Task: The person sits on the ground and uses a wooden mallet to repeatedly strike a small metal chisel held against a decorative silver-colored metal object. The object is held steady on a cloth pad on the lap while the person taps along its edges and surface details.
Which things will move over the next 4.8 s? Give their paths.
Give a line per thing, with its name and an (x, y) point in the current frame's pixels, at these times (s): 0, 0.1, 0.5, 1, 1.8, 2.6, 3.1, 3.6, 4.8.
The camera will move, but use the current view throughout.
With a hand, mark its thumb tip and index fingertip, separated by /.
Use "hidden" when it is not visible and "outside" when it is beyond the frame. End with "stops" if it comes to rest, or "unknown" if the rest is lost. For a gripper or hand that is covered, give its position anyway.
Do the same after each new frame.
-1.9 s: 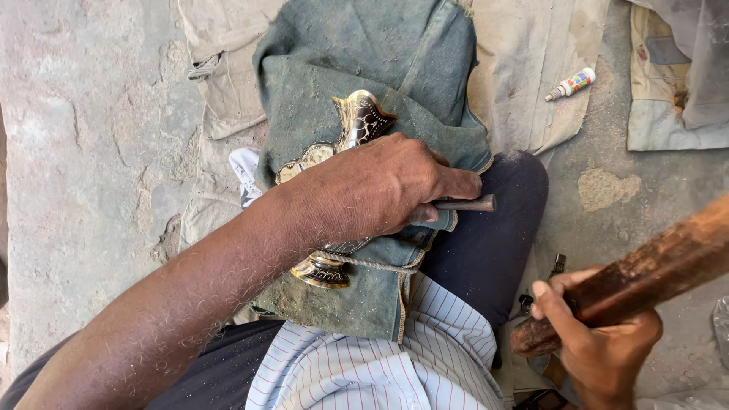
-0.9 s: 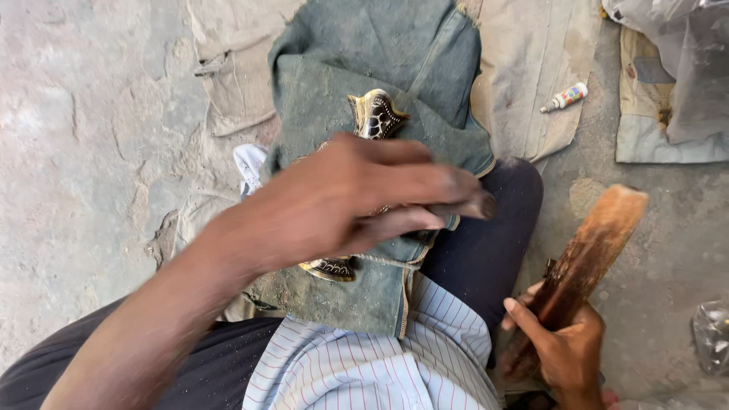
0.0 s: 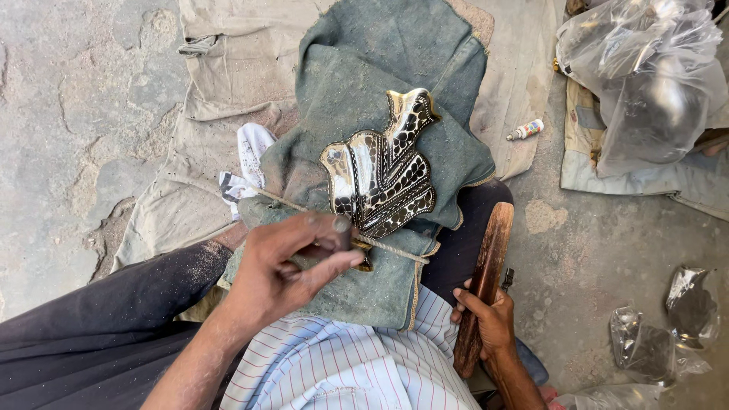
wooden mallet stick: (484, 287) (483, 289) (537, 270) (599, 257) (558, 260) (603, 251) (509, 261) (588, 265) (575, 270)
small metal chisel: (339, 232) (352, 222) (428, 213) (441, 214) (440, 219) (436, 218) (434, 224) (435, 226) (429, 230)
left hand: (356, 266)/(350, 236) (368, 252)/(365, 218) (422, 230)/(436, 201) (409, 222)/(445, 197) (420, 233)/(442, 204) (408, 230)/(437, 199) (413, 234)/(438, 206) (412, 236)/(440, 211) (408, 241)/(434, 214)
right hand: (458, 292)/(466, 285) (458, 294)/(465, 287) (492, 312)/(511, 274) (526, 315)/(551, 289) (521, 306)/(546, 284) (536, 305)/(561, 289) (512, 303)/(535, 285) stops

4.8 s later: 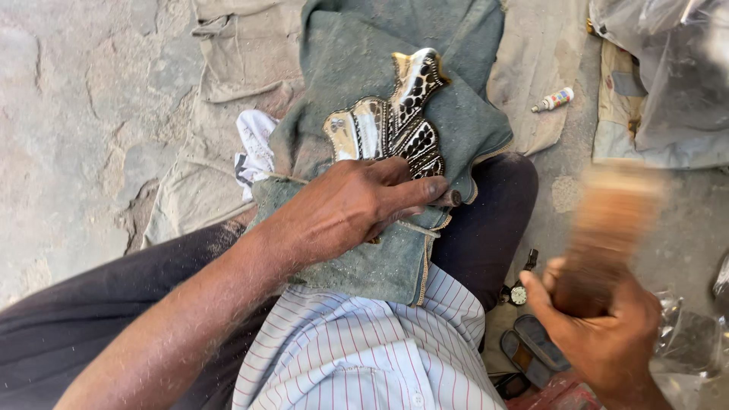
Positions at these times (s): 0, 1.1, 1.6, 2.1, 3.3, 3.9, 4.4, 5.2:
wooden mallet stick: (604, 245) (516, 261) (577, 266) (509, 257) (558, 247) (539, 244) (515, 246) (586, 256)
small metal chisel: (440, 200) (443, 214) (438, 213) (445, 211) (450, 200) (446, 199) (446, 198) (437, 300)
left hand: (417, 212)/(445, 183) (410, 205)/(454, 195) (403, 204)/(446, 196) (425, 221)/(452, 197) (427, 210)/(452, 188) (427, 210)/(449, 186) (432, 210)/(454, 186) (424, 318)/(452, 299)
right hand: (527, 281)/(557, 262) (505, 294)/(534, 278) (510, 294)/(537, 274) (514, 290)/(540, 270) (515, 281)/(536, 264) (504, 279)/(529, 256) (502, 282)/(531, 264) (498, 264)/(520, 245)

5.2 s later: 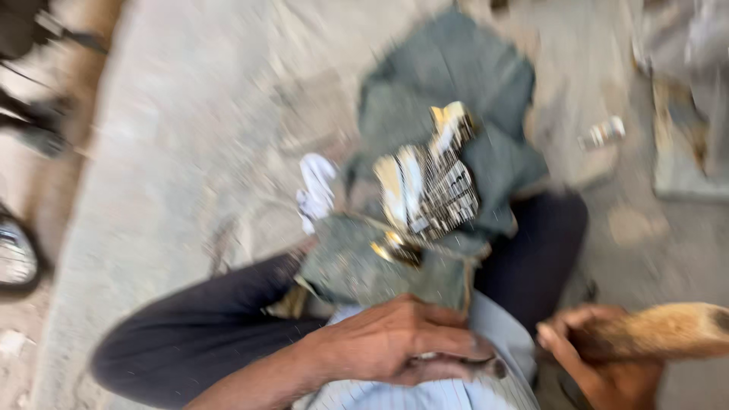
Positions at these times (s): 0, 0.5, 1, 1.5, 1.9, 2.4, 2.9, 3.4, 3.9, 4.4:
wooden mallet stick: (644, 335) (610, 371) (652, 285) (576, 260) (552, 268) (543, 253) (542, 262) (545, 268) (624, 241) (570, 260)
small metal chisel: (467, 363) (412, 236) (439, 227) (452, 236) (452, 242) (454, 241) (456, 242) (450, 245) (438, 241) (448, 245)
left hand: (456, 380)/(480, 363) (421, 262)/(417, 235) (448, 250)/(444, 229) (446, 256)/(455, 229) (446, 258)/(457, 232) (446, 260)/(458, 231) (446, 262)/(460, 231) (443, 263)/(462, 233) (439, 258)/(443, 235) (439, 261)/(448, 236)
right hand: (547, 339)/(567, 318) (533, 370)/(544, 358) (571, 340)/(585, 311) (612, 304)/(623, 269) (608, 310)/(617, 275) (601, 303)/(601, 268) (591, 301)/(596, 270) (591, 301)/(598, 269) (598, 297)/(611, 277) (596, 304)/(606, 273)

